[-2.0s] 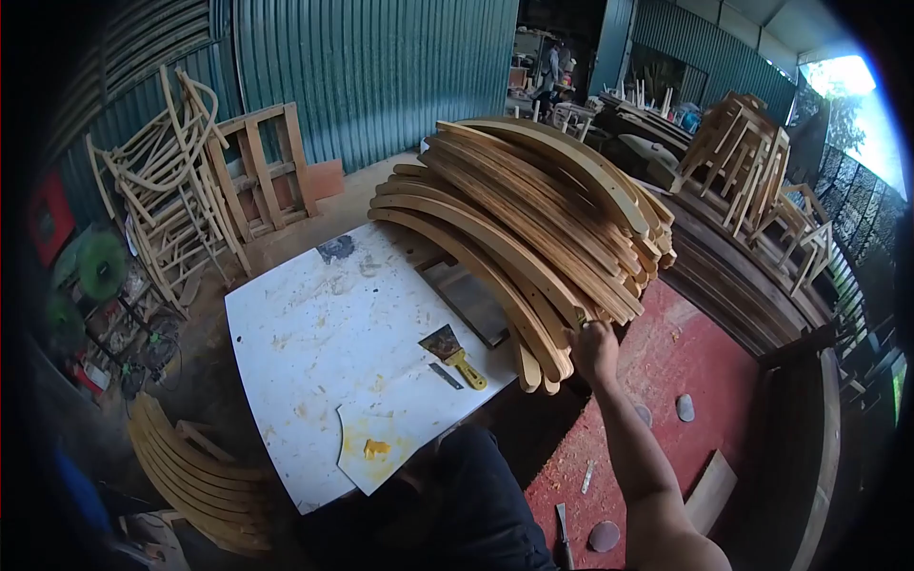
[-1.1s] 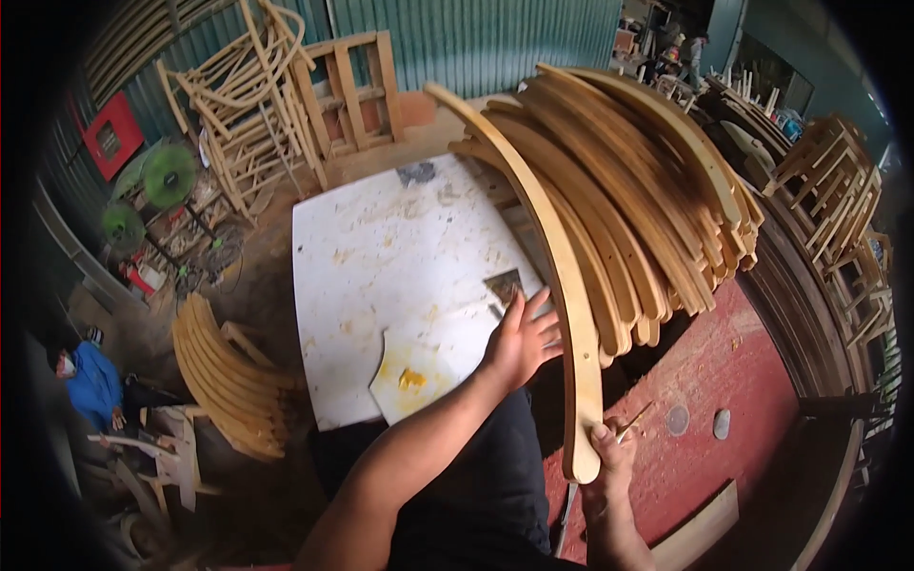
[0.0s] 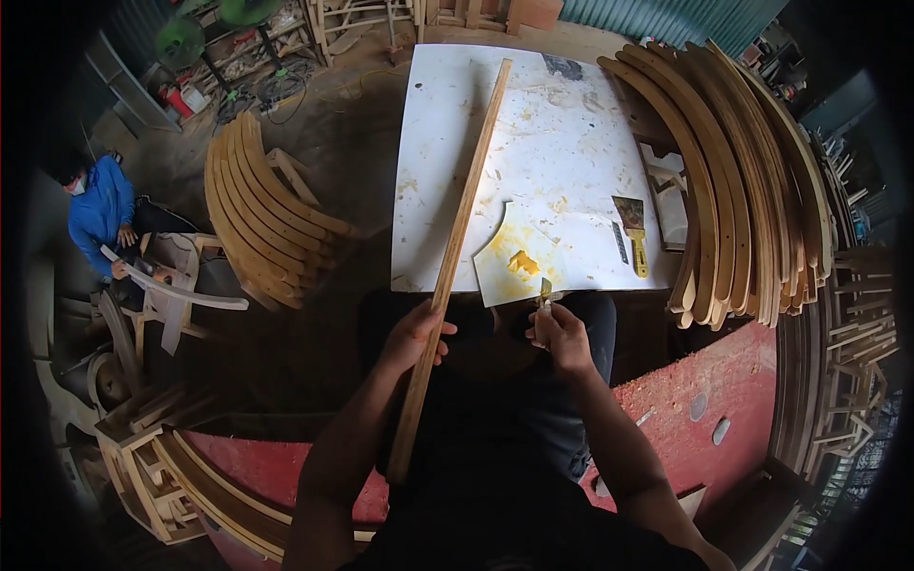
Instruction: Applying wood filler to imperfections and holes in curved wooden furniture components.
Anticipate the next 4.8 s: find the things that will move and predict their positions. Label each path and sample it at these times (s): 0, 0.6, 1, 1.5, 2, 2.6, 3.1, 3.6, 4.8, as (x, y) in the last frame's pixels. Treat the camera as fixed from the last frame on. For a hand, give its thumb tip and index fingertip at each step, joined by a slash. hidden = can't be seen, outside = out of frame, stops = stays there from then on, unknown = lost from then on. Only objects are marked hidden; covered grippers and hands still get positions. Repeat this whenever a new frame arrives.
curved wooden slat: (457, 243) (470, 234) (470, 244) (469, 254) (468, 257) (451, 306) (445, 322) stops
small filler knife with wrapped handle: (544, 304) (530, 283) (528, 381) (516, 409) (513, 408) (506, 381) (450, 322) (454, 329) (472, 340)
left hand: (436, 303)/(448, 309) (448, 267)/(467, 276) (451, 278)/(473, 297) (454, 275)/(478, 293) (451, 282)/(476, 303) (421, 354)/(449, 361) (415, 376)/(439, 370) stops
right hand: (542, 312)/(534, 318) (527, 289)/(519, 288) (538, 392)/(522, 373) (528, 427)/(512, 402) (524, 426)/(507, 403) (512, 395)/(502, 374) (462, 336)/(452, 322) (467, 345)/(453, 331) (468, 328)/(469, 340)

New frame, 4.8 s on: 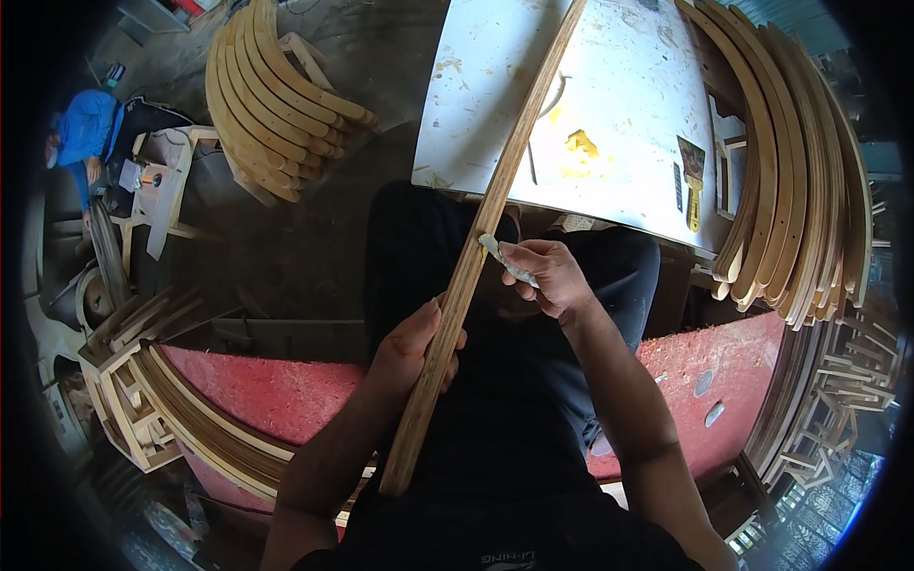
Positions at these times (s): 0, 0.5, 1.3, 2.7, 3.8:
curved wooden slat: (483, 233) (479, 236) (476, 242) (474, 245) (471, 251)
small filler knife with wrapped handle: (506, 260) (516, 231) (497, 242) (492, 250) (486, 250)
right hand: (504, 243)/(502, 259) (529, 240)/(524, 230) (510, 255)/(502, 244) (507, 269)/(497, 258) (512, 267)/(495, 248)

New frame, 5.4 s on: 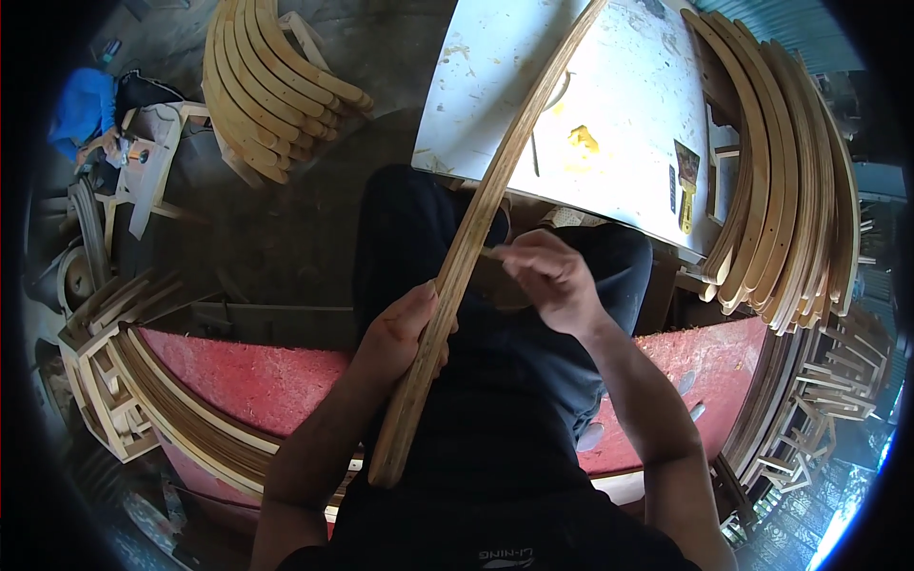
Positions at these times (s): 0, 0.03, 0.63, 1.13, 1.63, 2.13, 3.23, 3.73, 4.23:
curved wooden slat: (473, 233) (472, 233) (465, 239) (455, 224) (466, 215) (462, 221) (451, 254) (445, 242) (435, 247)
small filler knife with wrapped handle: (494, 253) (503, 237) (483, 302) (592, 207) (588, 148) (574, 156) (524, 287) (530, 272) (558, 293)
left hand: (428, 287)/(453, 294) (427, 286)/(455, 299) (414, 288)/(443, 305) (410, 291)/(431, 294) (400, 315)/(414, 310) (403, 307)/(418, 306) (402, 310)/(426, 311) (385, 320)/(405, 319) (376, 312)/(396, 326)
right hand: (512, 267)/(495, 251) (510, 270)/(496, 253) (491, 315)/(484, 301) (595, 223)/(597, 210) (586, 151)/(585, 143) (570, 159)/(570, 152) (532, 277)/(518, 271) (541, 262)/(528, 256) (570, 286)/(555, 276)

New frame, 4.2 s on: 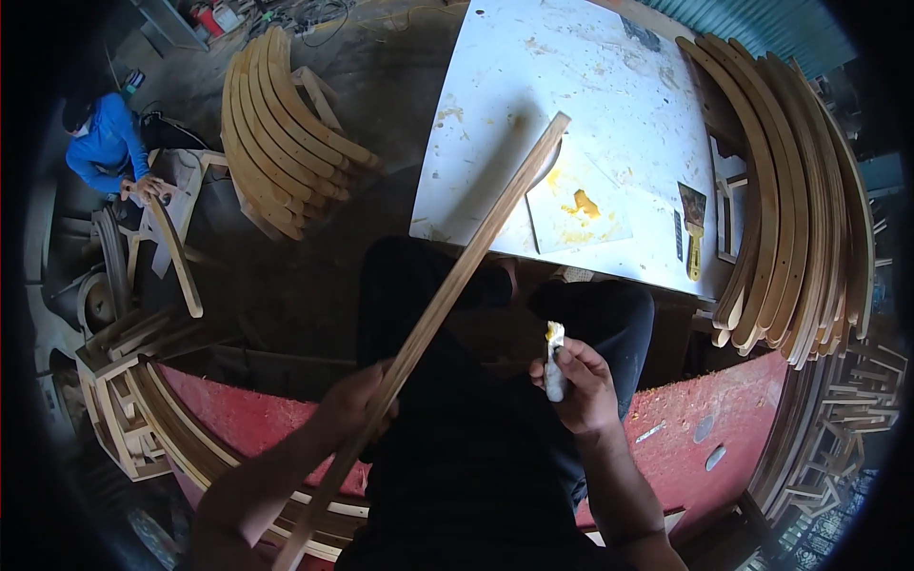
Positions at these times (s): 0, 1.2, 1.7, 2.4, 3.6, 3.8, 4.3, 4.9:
curved wooden slat: (436, 314) (599, 325) (646, 320) (739, 388) (796, 299) (761, 242) (761, 213) (735, 233)
small filler knife with wrapped handle: (554, 360) (676, 449) (705, 462) (859, 419) (735, 495) (734, 500) (711, 521) (700, 501)
left hand: (378, 376)/(399, 388) (540, 319)/(571, 351) (547, 341)/(554, 389) (564, 366)/(547, 376) (776, 240)/(774, 262) (774, 195)/(775, 227) (771, 135)/(790, 199) (738, 163)/(747, 242)
right hand: (565, 352)/(551, 342) (693, 451)/(686, 429) (716, 463)/(716, 442) (876, 415)/(884, 383) (739, 499)/(738, 486) (742, 502)/(754, 478) (726, 516)/(722, 508) (698, 515)/(701, 504)

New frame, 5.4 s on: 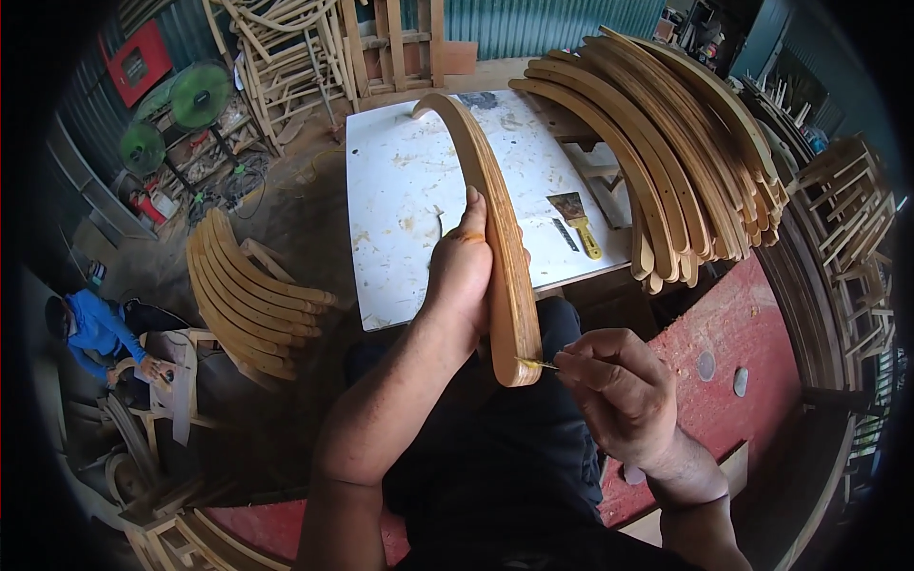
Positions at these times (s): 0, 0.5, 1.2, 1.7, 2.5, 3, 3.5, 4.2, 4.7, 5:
curved wooden slat: (500, 221) (494, 216) (488, 222) (454, 237) (418, 350) (413, 357) (411, 354) (414, 357) (396, 340) (417, 320)
small filler knife with wrapped handle: (547, 365) (533, 395) (509, 412) (561, 384) (510, 391) (488, 395) (474, 395) (515, 386) (516, 374) (540, 371)
left hand: (472, 191)/(512, 223) (461, 185)/(505, 218) (466, 195)/(503, 219) (431, 228)/(477, 243) (389, 393)/(431, 394) (384, 409)/(427, 409) (379, 423)/(420, 427) (398, 351)/(423, 368) (370, 341)/(406, 345) (382, 316)/(424, 324)
right hand: (566, 377)/(561, 360) (557, 401)/(552, 392) (533, 420)/(528, 402) (570, 391)/(563, 386) (519, 397)/(510, 391) (496, 401)/(487, 396) (482, 398)/(473, 395) (521, 381)/(512, 381) (522, 372)/(515, 373) (543, 380)/(536, 378)

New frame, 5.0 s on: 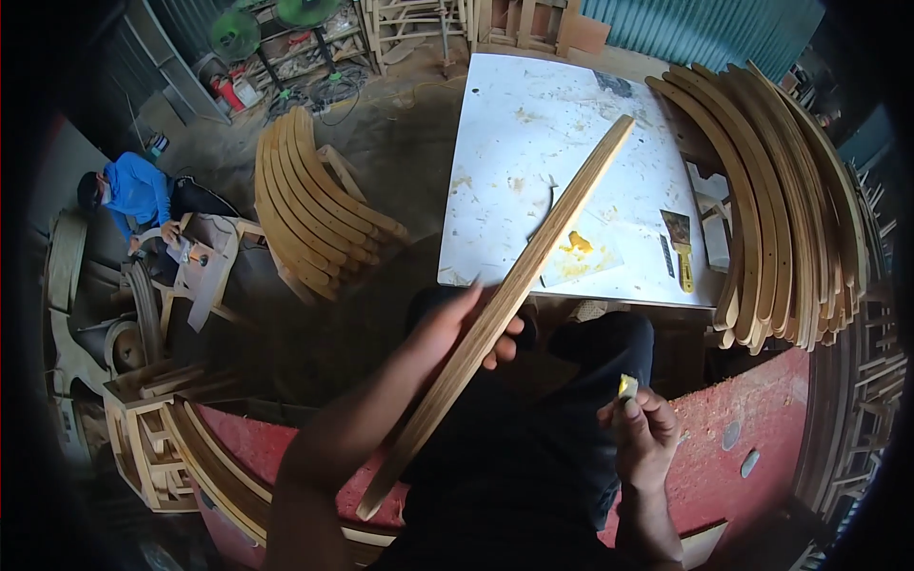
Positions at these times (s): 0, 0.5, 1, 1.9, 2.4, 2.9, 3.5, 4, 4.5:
curved wooden slat: (510, 295) (575, 280) (641, 270) (587, 302) (554, 366) (222, 465) (289, 506) (254, 488) hidden
small filler knife with wrapped handle: (626, 398) (656, 384) (731, 408) (804, 386) (804, 365) hidden hidden (543, 397) (672, 392)
left hand: (474, 279)/(514, 302) (543, 280)/(560, 276) (606, 256)/(617, 309) (461, 383)/(475, 361) (447, 415)/(449, 400) (326, 479)/(256, 404) (311, 517)/(310, 490) (289, 525)/(290, 517) (376, 386)/(376, 365)
right hand: (625, 410)/(618, 404) (662, 394)/(653, 383) (734, 415)/(731, 401) (806, 397)/(803, 381) (807, 390)/(807, 364) (742, 273)/(740, 239) (701, 333)/(686, 316) (540, 381)/(518, 362) (694, 560)/(671, 554)

